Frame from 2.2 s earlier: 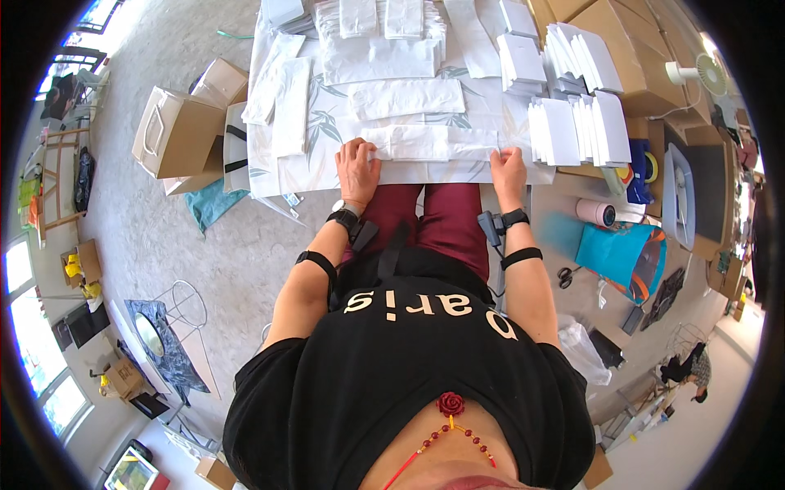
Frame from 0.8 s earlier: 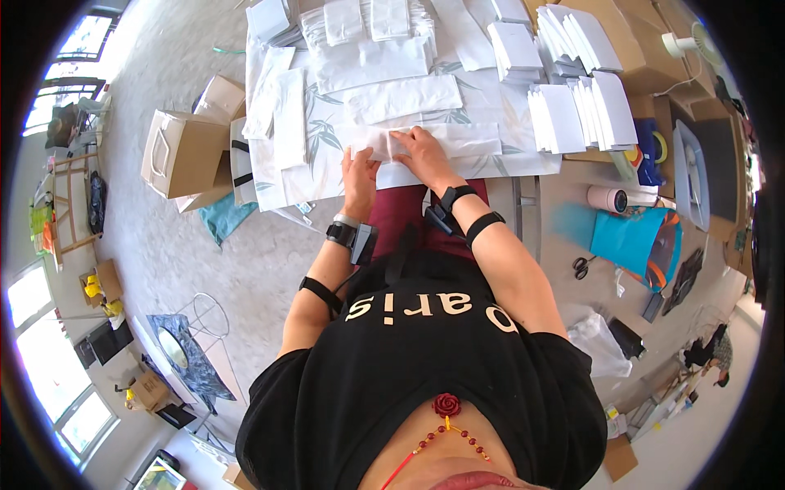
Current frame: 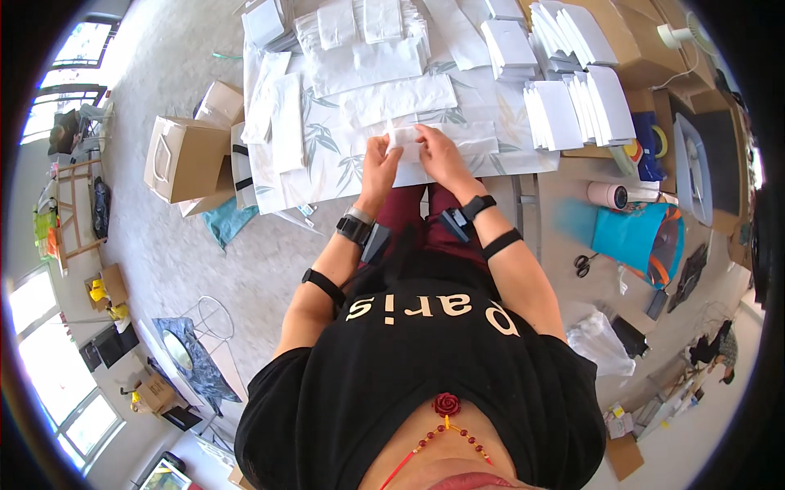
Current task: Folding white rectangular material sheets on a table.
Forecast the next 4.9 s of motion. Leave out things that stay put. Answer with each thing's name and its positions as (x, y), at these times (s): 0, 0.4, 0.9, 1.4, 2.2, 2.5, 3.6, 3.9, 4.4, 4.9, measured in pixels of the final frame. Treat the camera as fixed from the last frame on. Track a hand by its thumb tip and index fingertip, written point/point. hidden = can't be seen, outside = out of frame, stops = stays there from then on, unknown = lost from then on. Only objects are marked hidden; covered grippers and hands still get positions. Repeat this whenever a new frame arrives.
thin white rectangular sheet: (402, 140) (423, 137) (418, 141) (414, 140) (414, 140) (414, 140) (414, 140) hidden hidden hidden
thin white rectangular sheet: (399, 100) (399, 100) (399, 100) (399, 100) (399, 100) (394, 100) (344, 101) (350, 153) stops
left hand: (398, 148)/(390, 143) (417, 152)/(408, 143) (399, 151)/(389, 130) unknown
right hand: (411, 152)/(412, 129) (440, 139)/(447, 131) (445, 146)/(449, 131) (443, 147)/(447, 134) (423, 151)/(425, 143) (424, 150)/(425, 142) (425, 149)/(425, 139) (411, 153)/(414, 142) (414, 150)/(416, 146) (418, 148)/(420, 146)

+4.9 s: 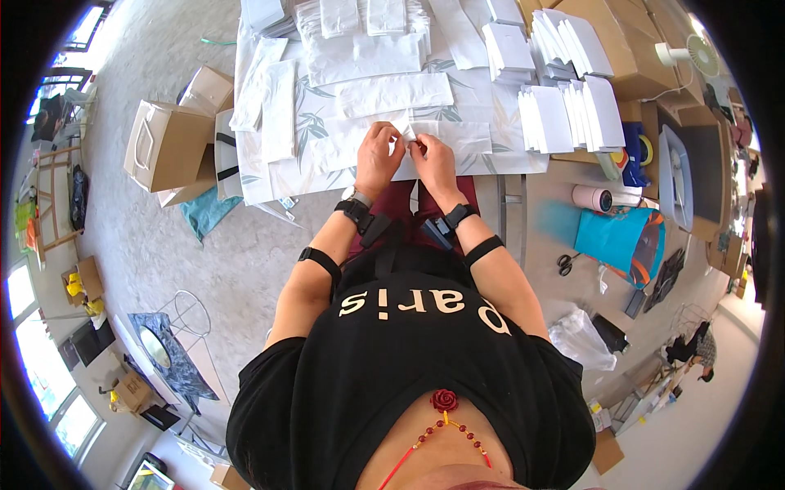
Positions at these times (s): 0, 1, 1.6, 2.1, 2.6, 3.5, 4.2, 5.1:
thin white rectangular sheet: (351, 146) (367, 144) (369, 146) (383, 136) (393, 135) (406, 131) (400, 136) (400, 136)
left hand: (401, 140)/(397, 135) (312, 164)/(307, 163) (333, 157)/(311, 140) (333, 147)/(326, 142) (334, 140)/(326, 133) (340, 135)/(338, 119) (431, 146)/(432, 127) (435, 150)/(437, 124)
right hand: (412, 143)/(414, 141) (421, 147)/(422, 149) (426, 145)/(430, 155) (429, 148)/(432, 155) (432, 150)/(434, 163) (431, 151)/(435, 163) (484, 142)/(496, 138) (470, 135)/(482, 123)

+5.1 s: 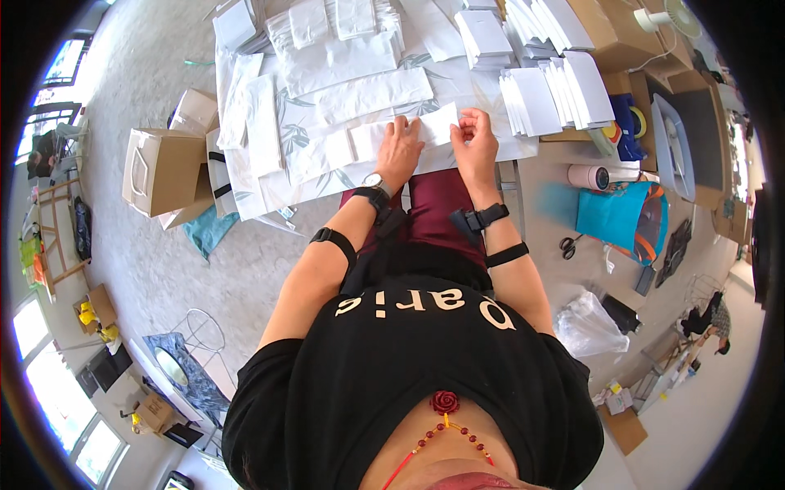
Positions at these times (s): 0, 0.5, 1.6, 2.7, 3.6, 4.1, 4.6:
thin white rectangular sheet: (432, 126) (401, 133) (397, 139) (389, 136) stops
left hand: (421, 146)/(419, 119) (392, 121)/(394, 121) (370, 135)/(365, 140) (315, 172)/(287, 165) (304, 172)/(282, 170) (299, 176)/(288, 177) (311, 150)/(308, 151)
right hand: (453, 126)/(464, 113) (407, 130)/(412, 118) (419, 133)/(417, 122) (409, 158)/(409, 116) (381, 159)/(380, 118) (375, 153)/(369, 136) (352, 153)/(360, 132)

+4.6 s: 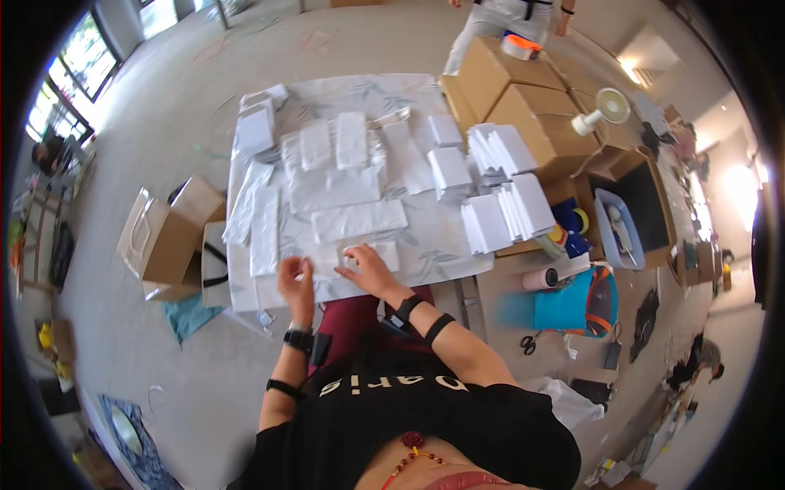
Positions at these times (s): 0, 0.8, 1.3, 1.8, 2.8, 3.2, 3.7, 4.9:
thin white rectangular sheet: (358, 220) (337, 256) (330, 245) (355, 245) (383, 254) (384, 253) (385, 258) (385, 259)
left hand: (306, 261)/(302, 262) (351, 272)/(320, 248) (339, 272)/(302, 248) (333, 272)/(299, 254) (339, 277)/(336, 262) (336, 276)/(334, 265) stops
right hand: (339, 269)/(346, 252) (348, 245)/(356, 253) (363, 236)/(368, 242) (385, 231)/(387, 233) (425, 236)/(423, 239) (427, 236)/(426, 240) (434, 246)/(436, 243) (438, 250)/(443, 243)

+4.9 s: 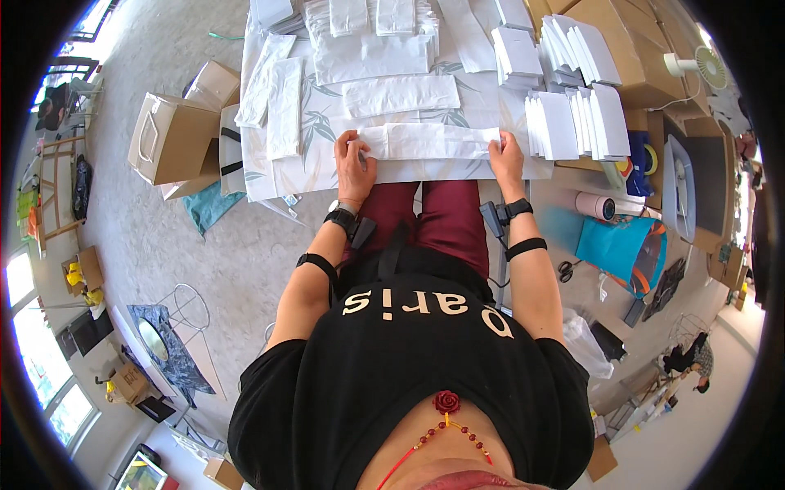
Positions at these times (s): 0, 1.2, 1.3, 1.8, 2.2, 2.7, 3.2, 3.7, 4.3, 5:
thin white rectangular sheet: hidden hidden hidden (362, 140) (368, 137) (374, 135) (410, 131) (421, 141) (414, 140) (409, 141)
thin white rectangular sheet: (428, 141) (480, 142) stops
left hand: (366, 157)/(365, 149) (366, 158)/(365, 148) (366, 158)/(365, 148) (348, 143)/(345, 139) (362, 141)/(369, 133) (371, 140)/(377, 132) (401, 139)/(397, 131) (401, 140)/(407, 134) (390, 153)/(386, 127) (398, 164)/(399, 123)
right hand: (491, 140)/(498, 134) (397, 147)/(395, 135) (396, 148)/(395, 134) (392, 151)/(390, 129) (389, 154)/(388, 130) (388, 154)/(389, 129) (421, 147)/(423, 123) (435, 135)/(446, 124) (437, 129)/(443, 117) (421, 153)/(432, 126)

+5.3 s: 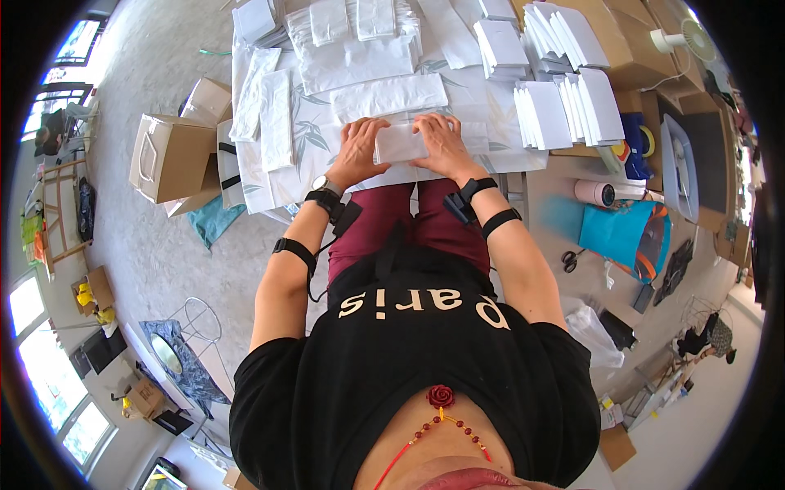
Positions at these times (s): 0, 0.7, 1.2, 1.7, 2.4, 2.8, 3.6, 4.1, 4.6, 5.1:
thin white rectangular sheet: (389, 97) (389, 97) (377, 102) (364, 99) (322, 92) (343, 145) (342, 147) (345, 149) (371, 143) (363, 147)
left hand: (386, 164)/(388, 125) (397, 118)/(401, 106) (421, 101)/(417, 98) (411, 93)/(409, 89) (322, 109)/(319, 100) (387, 143)/(382, 140) (385, 141)/(382, 138) (397, 146)/(390, 126) (355, 136)/(350, 128) (325, 164)/(304, 164)
right hand: (413, 161)/(416, 131) (407, 157)/(406, 143) (411, 156)/(402, 139) (403, 157)/(402, 141) (399, 143)/(398, 128) (397, 145)/(401, 138) (410, 143)/(411, 142) (407, 140)/(410, 140) (409, 143)/(409, 144) (416, 146)/(416, 150)

